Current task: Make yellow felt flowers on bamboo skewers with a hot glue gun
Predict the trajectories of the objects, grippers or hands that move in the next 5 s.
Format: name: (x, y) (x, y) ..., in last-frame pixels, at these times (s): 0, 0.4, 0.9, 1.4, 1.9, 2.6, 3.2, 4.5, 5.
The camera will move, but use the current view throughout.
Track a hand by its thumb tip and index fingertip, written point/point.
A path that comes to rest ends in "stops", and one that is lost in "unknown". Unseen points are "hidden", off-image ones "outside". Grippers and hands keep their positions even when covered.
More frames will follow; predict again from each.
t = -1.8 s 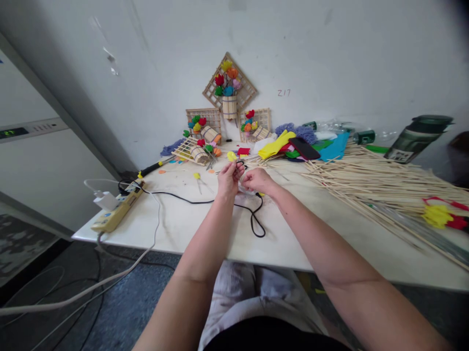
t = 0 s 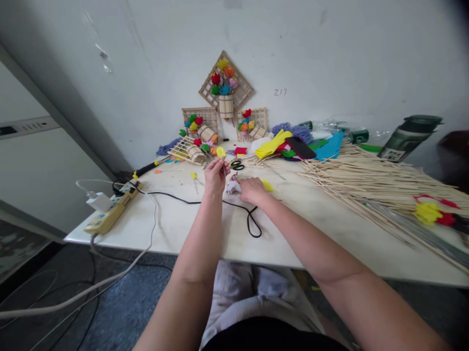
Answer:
yellow felt flower on bamboo skewer: (221, 153) (219, 154) (229, 158) stops
white hot glue gun: (234, 186) (250, 162) (258, 151) stops
left hand: (224, 158)/(222, 160) (223, 159)/(221, 161) (232, 163)/(230, 165) stops
right hand: (238, 194)/(239, 186) (252, 172)/(253, 168) (253, 162)/(255, 168) (252, 160)/(256, 170) (250, 162)/(257, 170) (249, 164)/(258, 172) (250, 162)/(259, 171) (249, 165)/(259, 171) (250, 162)/(258, 168)

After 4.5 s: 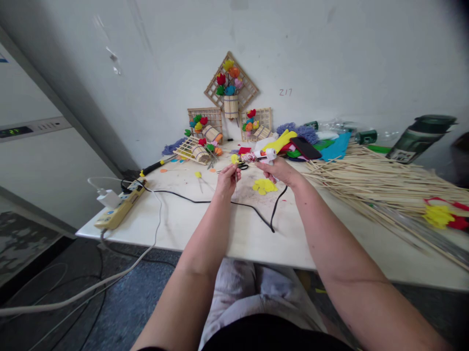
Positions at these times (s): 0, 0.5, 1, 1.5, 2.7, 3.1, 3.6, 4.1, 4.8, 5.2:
right hand: (254, 165)/(263, 171) (254, 161)/(262, 168) (251, 164)/(259, 169) (252, 163)/(259, 168) (249, 165)/(253, 166) (246, 168)/(253, 170) stops

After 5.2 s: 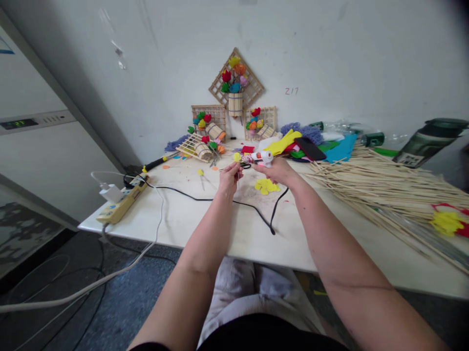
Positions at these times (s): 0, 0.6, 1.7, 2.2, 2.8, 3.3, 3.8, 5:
yellow felt flower on bamboo skewer: (237, 157) (237, 157) (231, 149) (236, 152) (238, 154) (242, 155) (246, 156) (253, 160)
white hot glue gun: (259, 157) (260, 155) (243, 184) (250, 188) stops
small yellow felt petal: hidden hidden hidden hidden (263, 182) (259, 163) (260, 158) (257, 159)
left hand: (240, 163)/(240, 164) (241, 163)/(240, 164) (233, 153)/(232, 157) (238, 158)/(236, 158) (241, 160)/(239, 161) (244, 161)/(242, 162) (249, 163)/(247, 164) (257, 168)/(255, 168)
right hand: (252, 168)/(258, 169) (253, 165)/(259, 167) (236, 188)/(241, 183) (268, 178)/(263, 177) (262, 182)/(259, 182) (263, 162)/(261, 164) (261, 158)/(264, 157) (257, 159)/(261, 160)

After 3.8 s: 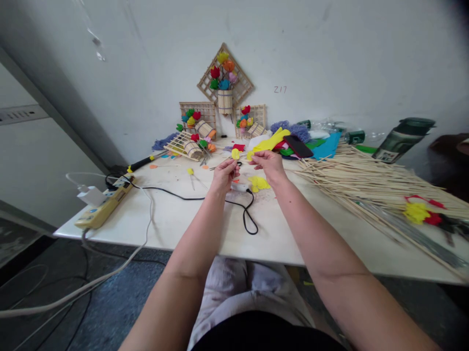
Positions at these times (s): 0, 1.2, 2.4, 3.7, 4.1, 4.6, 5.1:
yellow felt flower on bamboo skewer: (235, 154) (243, 158) (244, 158) (245, 160) (245, 160) (246, 161) (248, 163)
left hand: (238, 162)/(236, 162) (246, 166)/(244, 166) (247, 166)/(245, 166) (249, 167)/(247, 167) (248, 167)/(246, 167) (250, 169)/(248, 168) (252, 169)/(250, 171)

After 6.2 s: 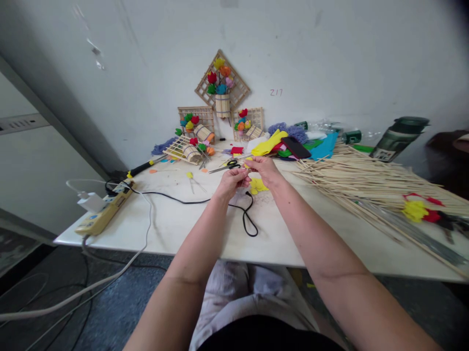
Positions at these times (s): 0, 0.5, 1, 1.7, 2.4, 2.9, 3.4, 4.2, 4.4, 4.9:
yellow felt flower on bamboo skewer: (246, 164) (248, 165) (249, 165) (245, 163) (229, 154) (224, 154) (220, 162) stops
left hand: (250, 172)/(248, 174) (250, 171)/(249, 173) (251, 172)/(249, 175) (249, 171)/(247, 174) (235, 162)/(235, 161) (230, 160)/(229, 158) (222, 159)/(221, 163) (224, 158)/(225, 164) (223, 159)/(224, 165) (230, 161)/(230, 164)
right hand: (244, 160)/(247, 164) (247, 159)/(248, 161) (247, 159)/(249, 161) (245, 162)/(246, 164) (242, 161)/(240, 163) (237, 168)/(240, 172) (238, 172)/(241, 176) (242, 172)/(246, 177) stops

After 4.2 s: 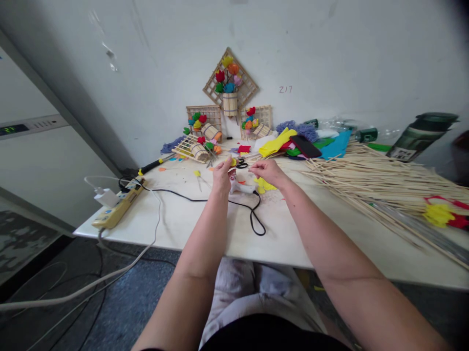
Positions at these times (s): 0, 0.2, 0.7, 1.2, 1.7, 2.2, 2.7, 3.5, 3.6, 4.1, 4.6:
yellow felt flower on bamboo skewer: (233, 163) (233, 164) (231, 162) (226, 161) (228, 164) (228, 155) (229, 147) (252, 129) (245, 127) (227, 136) (227, 135)
left hand: (232, 157)/(232, 163) (231, 157)/(232, 163) (238, 159)/(237, 163) (231, 156)/(232, 162) (225, 156)/(230, 161) (237, 157)/(239, 160) (239, 157)/(236, 158) (249, 160)/(250, 173) (248, 160)/(248, 164) (247, 162)/(245, 167) (247, 162)/(244, 167)
right hand: (250, 170)/(254, 175) (250, 171)/(254, 176) (251, 171)/(254, 176) (254, 172)/(258, 176) (253, 173)/(258, 177) (254, 170)/(259, 175) (251, 169)/(253, 172) (256, 161)/(258, 163) (253, 163)/(255, 165) (246, 168)/(248, 173) (247, 175)/(246, 173)

